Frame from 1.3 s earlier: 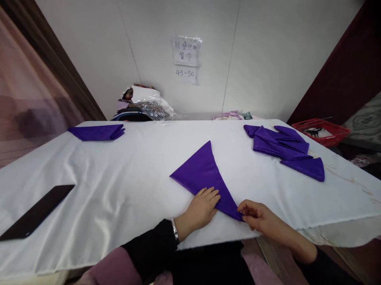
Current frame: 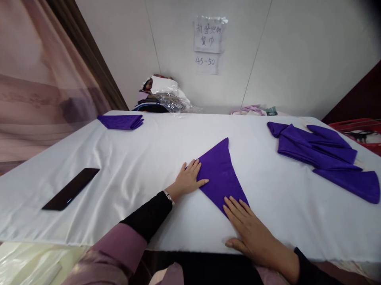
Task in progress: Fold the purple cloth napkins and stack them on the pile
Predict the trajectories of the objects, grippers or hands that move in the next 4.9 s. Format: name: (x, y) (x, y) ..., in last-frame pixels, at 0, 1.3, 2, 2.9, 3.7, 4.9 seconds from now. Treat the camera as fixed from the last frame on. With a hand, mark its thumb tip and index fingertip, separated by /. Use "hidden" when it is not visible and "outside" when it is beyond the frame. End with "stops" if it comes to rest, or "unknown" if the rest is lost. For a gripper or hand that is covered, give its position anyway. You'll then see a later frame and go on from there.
left hand: (209, 180)/(202, 163) (210, 180)/(205, 164) (211, 180)/(205, 163) (222, 209)/(223, 188) (217, 214)/(223, 199) (232, 218)/(246, 212)
right hand: (228, 242)/(222, 208) (208, 152)/(206, 143) (229, 139)/(231, 133) (261, 256)/(247, 218) (259, 245)/(245, 230) (263, 235)/(254, 209)

